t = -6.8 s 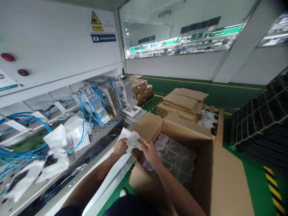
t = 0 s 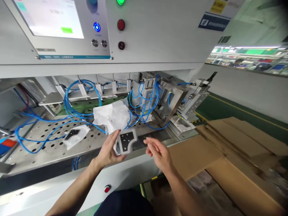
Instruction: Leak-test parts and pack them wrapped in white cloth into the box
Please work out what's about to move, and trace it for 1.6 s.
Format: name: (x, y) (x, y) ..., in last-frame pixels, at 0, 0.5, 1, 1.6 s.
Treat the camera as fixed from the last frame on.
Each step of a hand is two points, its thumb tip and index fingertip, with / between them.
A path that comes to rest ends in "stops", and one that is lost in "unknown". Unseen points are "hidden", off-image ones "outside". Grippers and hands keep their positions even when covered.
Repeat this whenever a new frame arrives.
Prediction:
clear plastic housing: (126, 142) (122, 145) (118, 148) (127, 144)
white cloth bag: (116, 122) (118, 130) (118, 161) hidden
left hand: (124, 153)/(118, 131) (119, 143)/(121, 137) unknown

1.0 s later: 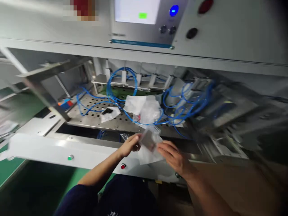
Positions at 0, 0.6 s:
clear plastic housing: (149, 140) (156, 140)
right hand: (165, 154)/(154, 152) (172, 148)/(173, 135)

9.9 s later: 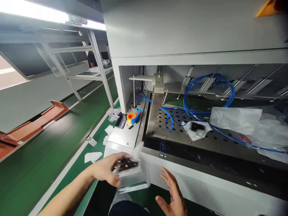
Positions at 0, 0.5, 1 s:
clear plastic housing: (131, 175) outside (209, 194)
white cloth bag: (135, 157) (164, 209) (183, 179)
black perforated plate: (126, 164) (196, 214) (209, 190)
left hand: (119, 183)/(130, 159) outside/(190, 196) (195, 167)/(193, 167)

